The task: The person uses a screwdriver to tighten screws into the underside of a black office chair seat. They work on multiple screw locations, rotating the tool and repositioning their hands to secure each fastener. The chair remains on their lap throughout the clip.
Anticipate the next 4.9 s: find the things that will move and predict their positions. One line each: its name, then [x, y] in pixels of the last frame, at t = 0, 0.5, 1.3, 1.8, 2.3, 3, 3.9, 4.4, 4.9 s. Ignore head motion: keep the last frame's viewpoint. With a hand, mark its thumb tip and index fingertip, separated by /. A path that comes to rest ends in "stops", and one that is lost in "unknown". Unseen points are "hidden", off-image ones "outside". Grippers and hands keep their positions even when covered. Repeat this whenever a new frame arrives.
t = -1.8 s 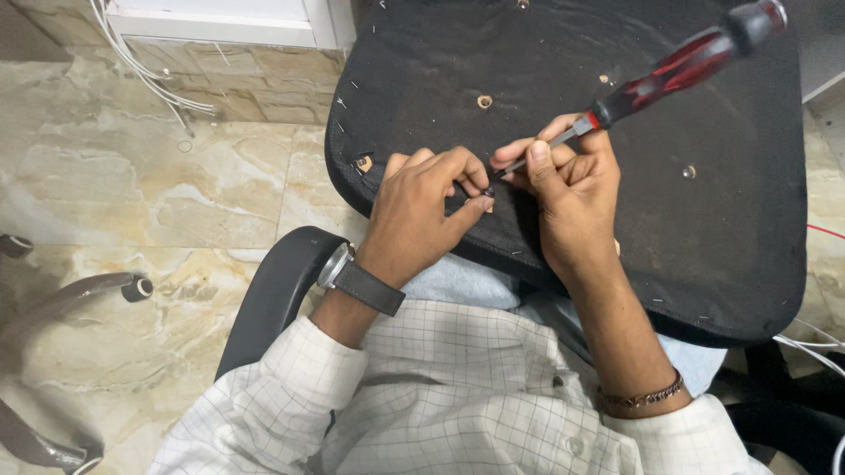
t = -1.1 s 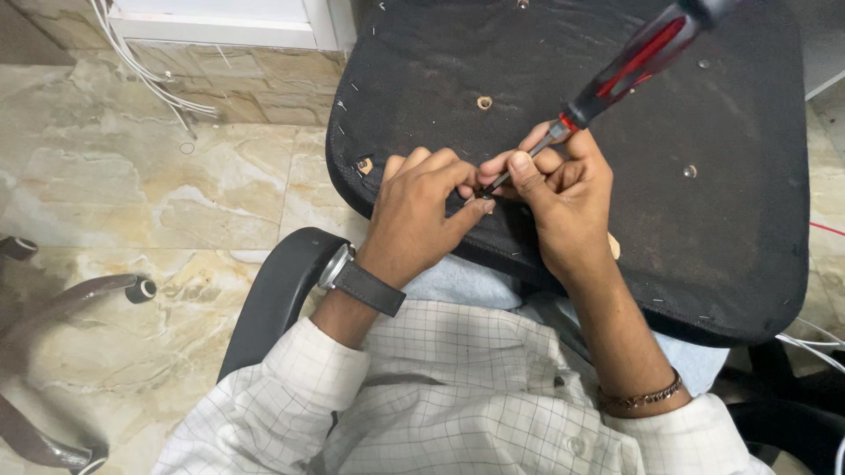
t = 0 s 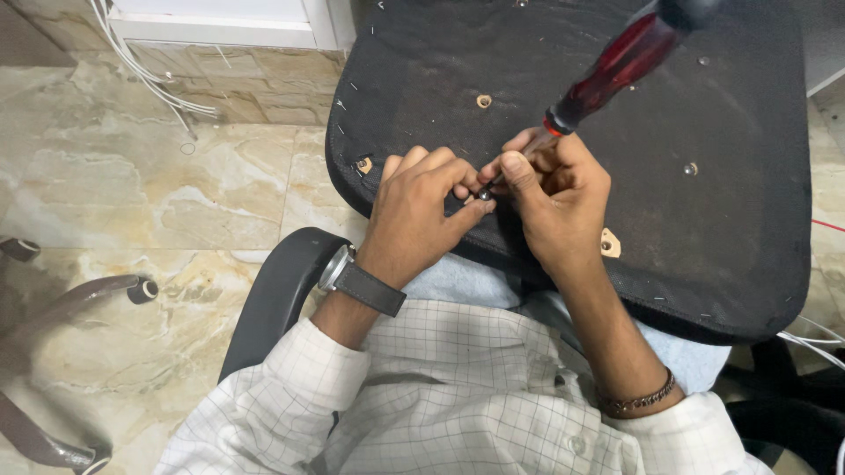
red and black screwdriver: [584, 98] [569, 95] [574, 91] [572, 93] [565, 93] [557, 86] [557, 95] [574, 90] [575, 92]
right hand: [511, 151]/[510, 148] [507, 156]/[497, 155] [508, 158]/[499, 161] [512, 159]/[500, 167] [509, 159]/[499, 152] [508, 158]/[496, 149] [507, 158]/[507, 166] [523, 151]/[504, 143] [514, 157]/[510, 162]

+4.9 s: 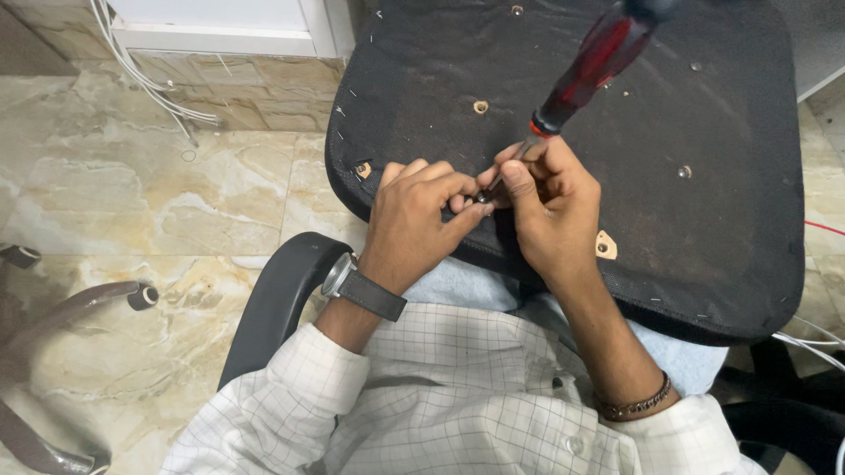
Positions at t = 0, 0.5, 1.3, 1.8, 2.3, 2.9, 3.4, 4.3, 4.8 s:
right hand: [509, 161]/[505, 166] [508, 158]/[504, 156] [506, 162]/[492, 152] [511, 161]/[504, 155] [511, 161]/[503, 145] [512, 159]/[508, 164] [510, 160]/[508, 165] [508, 163]/[495, 156] [508, 169]/[495, 161]

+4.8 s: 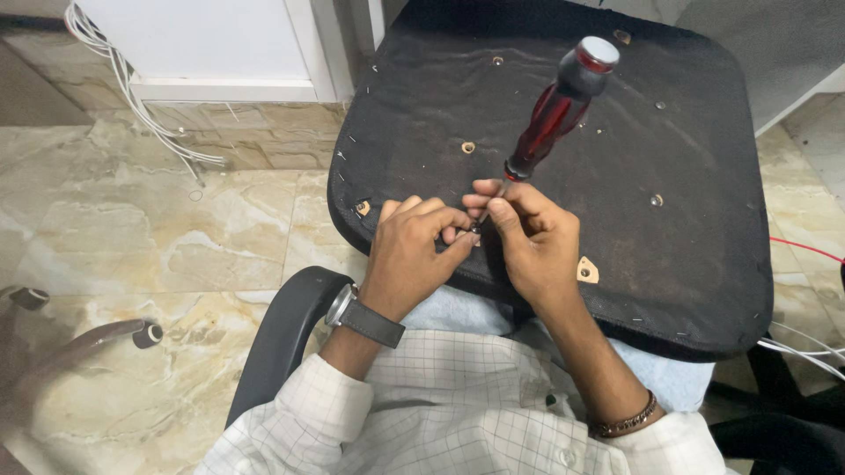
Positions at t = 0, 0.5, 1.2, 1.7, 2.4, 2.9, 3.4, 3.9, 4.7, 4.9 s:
red and black screwdriver: [537, 139] [555, 134] [561, 148] [560, 145] [561, 142] [544, 135] [563, 143] [543, 130] [544, 128] [557, 130]

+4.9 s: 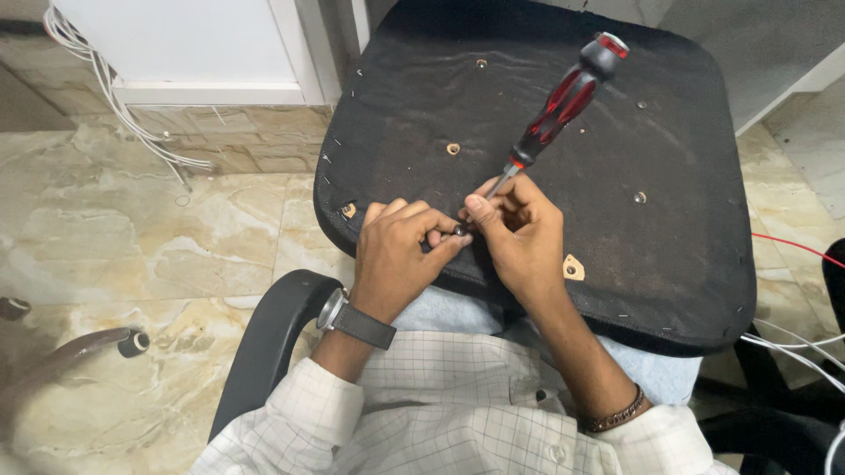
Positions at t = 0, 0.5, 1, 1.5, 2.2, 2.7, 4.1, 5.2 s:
red and black screwdriver: [541, 131] [535, 138] [545, 153] [513, 151] [529, 131] [517, 145] [543, 138] [534, 141]
right hand: [473, 198]/[477, 198] [474, 201]/[473, 205] [471, 207]/[472, 206] [470, 205]/[460, 194] [477, 200]/[468, 187] [466, 208]/[472, 212] [486, 193]/[486, 205] [478, 202]/[477, 190]

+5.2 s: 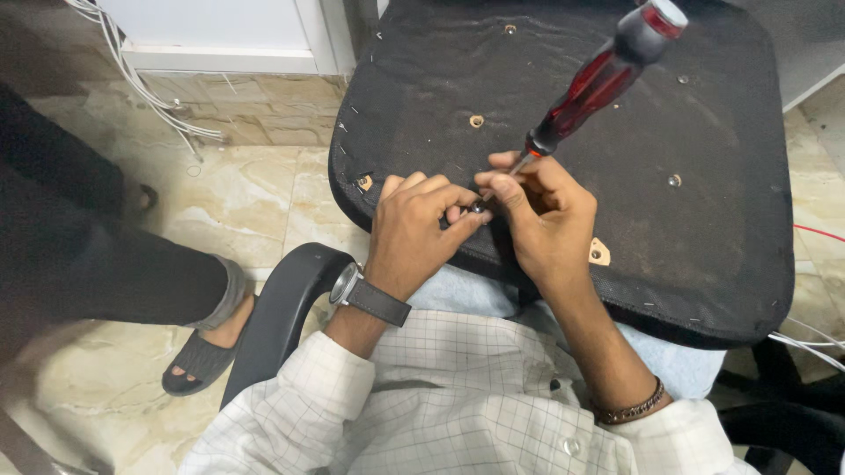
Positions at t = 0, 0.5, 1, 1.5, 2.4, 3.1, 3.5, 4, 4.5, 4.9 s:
red and black screwdriver: [565, 115] [551, 112] [540, 114] [556, 112] [551, 135] [563, 120] [560, 131] [576, 119] [583, 127] [596, 132]
left hand: [488, 218]/[474, 211] [490, 222]/[475, 208] [491, 221]/[473, 211] [490, 222]/[474, 212] [484, 217]/[475, 207] [490, 215]/[473, 213] [491, 210]/[480, 209] [498, 209]/[487, 202] [501, 209]/[489, 202] [510, 205]/[496, 200]
right hand: [501, 180]/[500, 167] [494, 180]/[502, 183] [490, 180]/[498, 185] [489, 181]/[499, 181] [490, 187]/[500, 188] [503, 177]/[494, 169] [498, 184]/[506, 184] [513, 173]/[509, 162] [521, 174]/[511, 159] [518, 175]/[525, 174]

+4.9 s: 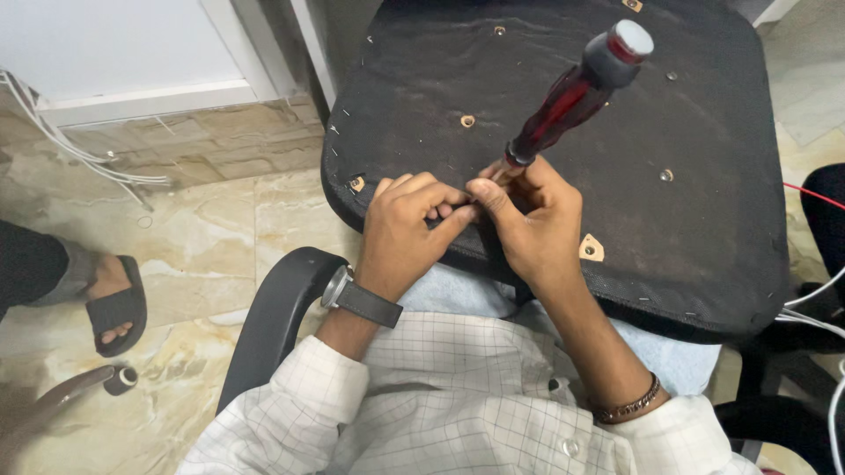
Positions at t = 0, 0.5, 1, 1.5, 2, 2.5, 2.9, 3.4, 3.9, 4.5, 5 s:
red and black screwdriver: [547, 124] [564, 127] [590, 124] [611, 145] [636, 145] [629, 132] [673, 147] [636, 129] [608, 114] [598, 127] [646, 143]
left hand: [475, 210]/[460, 208] [494, 209]/[485, 199] [503, 204]/[495, 194] [519, 203]/[513, 193] [540, 206]/[531, 194] [544, 204]/[543, 197] [561, 205]/[552, 196] [558, 199]/[550, 190] [536, 202]/[527, 189] [545, 207]/[540, 197] [541, 202]/[536, 193]
right hand: [477, 180]/[484, 178] [500, 179]/[510, 176] [521, 171]/[515, 173] [536, 171]/[526, 179] [553, 168]/[552, 176] [569, 166]/[564, 171] [596, 163]/[589, 172] [578, 166]/[570, 156] [558, 170]/[550, 159] [560, 177]/[552, 170] [573, 170]/[561, 152]

